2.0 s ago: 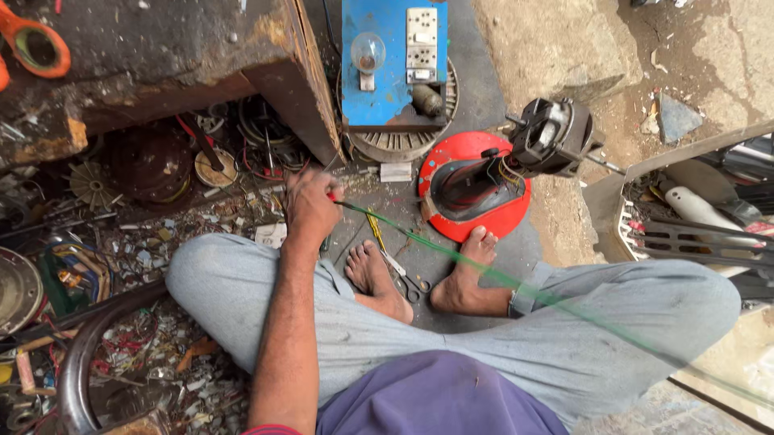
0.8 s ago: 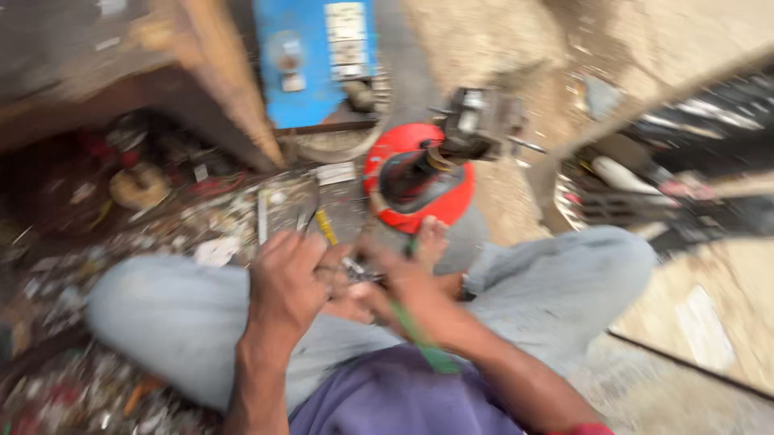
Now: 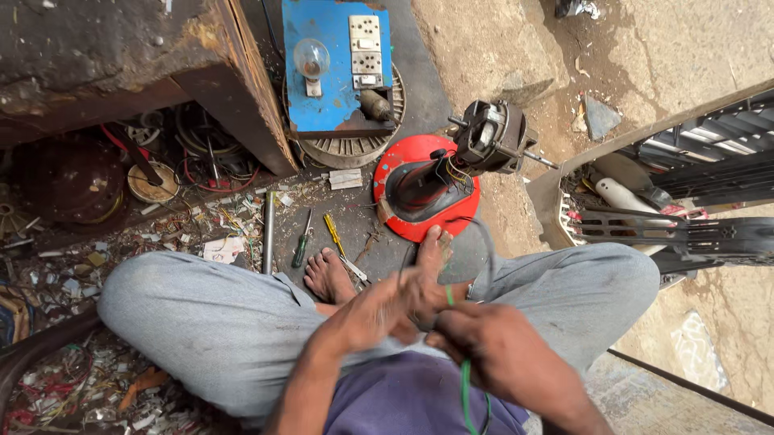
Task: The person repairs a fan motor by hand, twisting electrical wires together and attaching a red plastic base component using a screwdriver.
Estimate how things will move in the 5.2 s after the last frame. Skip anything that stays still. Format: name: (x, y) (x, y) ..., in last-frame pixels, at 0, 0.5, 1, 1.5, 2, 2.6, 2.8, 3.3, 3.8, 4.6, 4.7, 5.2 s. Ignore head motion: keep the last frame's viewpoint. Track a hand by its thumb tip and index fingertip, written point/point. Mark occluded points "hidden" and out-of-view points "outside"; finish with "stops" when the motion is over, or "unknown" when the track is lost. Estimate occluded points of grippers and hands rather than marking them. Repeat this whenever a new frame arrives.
green and black test lead wire: (466, 369) (496, 318) (433, 302) (447, 287) (393, 228) (391, 210) (395, 213) (416, 176) (444, 223) (405, 227) stops
left hand: (411, 300)/(429, 286) (249, 207)/(259, 196) (376, 250)/(362, 256) (345, 236)/(342, 240) (322, 241)/(305, 223) (312, 229)/(300, 210) (310, 221)/(294, 208) (310, 205)/(306, 203) (359, 253)/(353, 251) (331, 219)/(330, 216) (328, 216)/(328, 214) (316, 220)/(315, 218)
right hand: (431, 344)/(452, 338) (550, 380)/(546, 374) (386, 253)/(387, 225) (404, 225)/(404, 230) (373, 93)/(379, 82) (400, 42)/(397, 31) (393, 45)/(386, 34) (376, 196)/(371, 187) (367, 245)/(362, 250) (366, 226)/(365, 233) (367, 224)/(365, 232) (367, 218)/(371, 211)

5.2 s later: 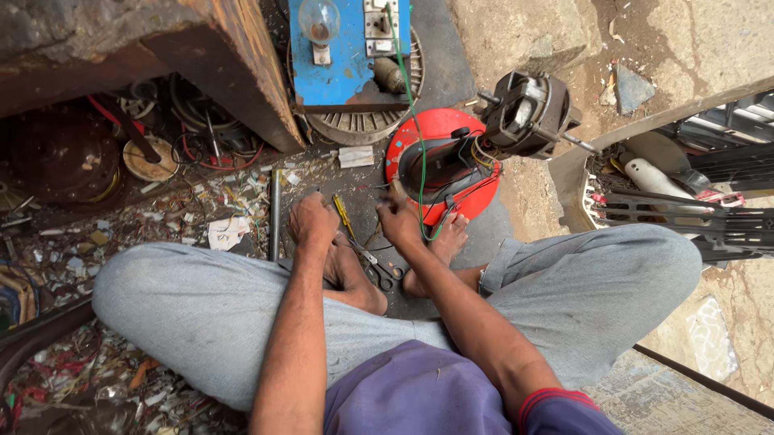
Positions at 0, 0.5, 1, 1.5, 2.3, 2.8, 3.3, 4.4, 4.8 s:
green and black test lead wire: (421, 211) (415, 208) (416, 206) (414, 210) (413, 205) (413, 202) (418, 199) (415, 172) (413, 198)
left hand: (326, 205)/(325, 202) (334, 206)/(332, 202) (344, 208)/(341, 202) (342, 210)/(339, 206) (345, 210)/(344, 204) (326, 209)/(320, 207) (337, 219)/(336, 219) (357, 212)/(353, 212) (362, 217)/(359, 221)
right hand: (379, 203)/(384, 196) (372, 197)/(377, 199) (374, 190)/(378, 193) (373, 192)/(377, 194) (372, 191)/(376, 193) (366, 191)/(367, 188) (391, 232)/(388, 228) (422, 233)/(425, 222) (370, 211)/(367, 219)

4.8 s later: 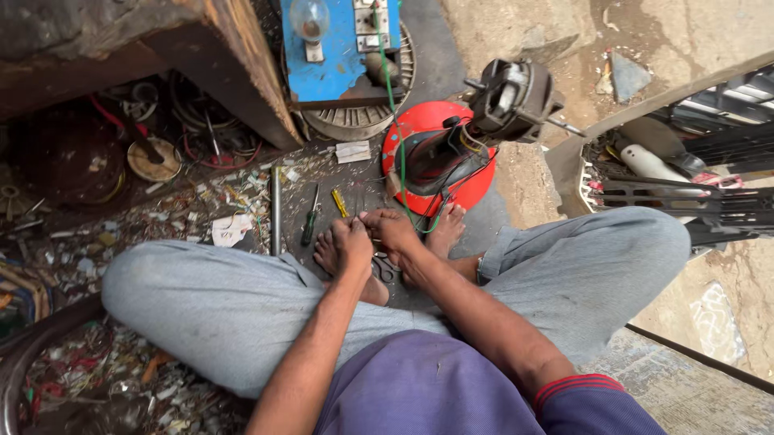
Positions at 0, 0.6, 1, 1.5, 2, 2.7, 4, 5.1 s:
left hand: (356, 221)/(353, 225) (338, 210)/(334, 211) (340, 211)/(335, 212) (347, 209)/(343, 210) (341, 211)/(339, 210) (339, 206)/(336, 208) (340, 208)/(337, 211) (345, 210)/(340, 211)
right hand: (363, 214)/(361, 223) (360, 199)/(361, 206) (357, 197)/(357, 205) (359, 195)/(359, 204) stops

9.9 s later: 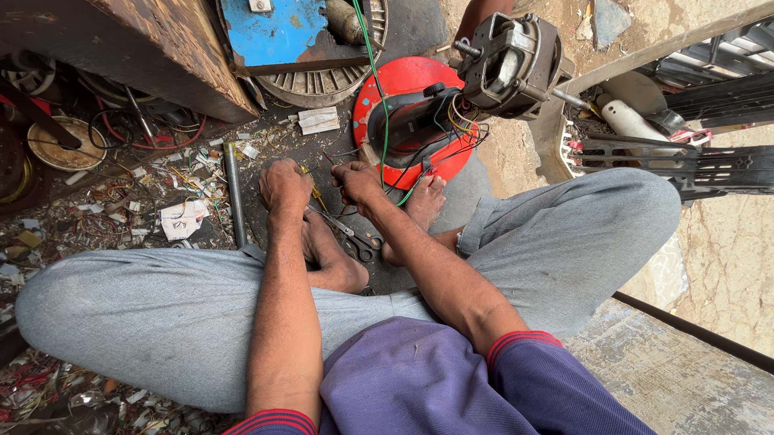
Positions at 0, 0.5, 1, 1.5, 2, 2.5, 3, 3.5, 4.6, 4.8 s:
green and black test lead wire: (382, 176) (381, 175) (381, 175) (380, 174) (380, 174) (381, 174) (383, 177) (348, 174) (381, 191) (379, 187)
left hand: (307, 179)/(301, 178) (306, 182)/(306, 178) (307, 181)/(303, 177) (308, 181)/(306, 179) (307, 182)/(305, 179) (307, 181)/(306, 178) (296, 179)/(290, 176) (282, 195)/(286, 199) stops
right hand: (334, 168)/(337, 175) (333, 167)/(336, 174) (333, 167)/(336, 175) (332, 167)/(335, 176) (332, 167)/(335, 175) (333, 167)/(335, 175) (333, 169)/(335, 177) (303, 185)/(299, 182) (569, 126)/(553, 117) (582, 102)/(577, 80)

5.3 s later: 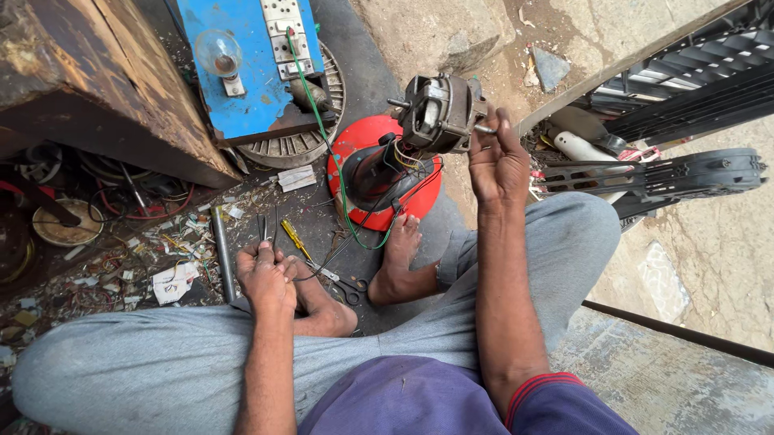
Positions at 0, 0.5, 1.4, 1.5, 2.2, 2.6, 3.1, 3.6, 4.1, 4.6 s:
green and black test lead wire: (350, 225) (351, 236) (350, 216) (351, 214) (346, 218) (346, 216) (341, 218) (344, 213) (330, 110) (359, 226)
left hand: (266, 241)/(263, 244) (278, 246)/(275, 250) (281, 238)/(283, 237) (284, 238)/(285, 237) (290, 239)/(287, 237) (292, 236)/(290, 234) (291, 241)/(289, 239) (273, 235)/(271, 237) (265, 251)/(269, 253) (278, 248)/(282, 249)
right hand: (506, 125)/(497, 118) (422, 213)/(419, 213) (320, 229)/(324, 229) (320, 228)/(324, 228) (317, 227)/(321, 228) (319, 229)/(321, 233) (315, 230)/(318, 231) (311, 226)/(312, 228) (286, 159)/(295, 139) (292, 34)/(296, 38)

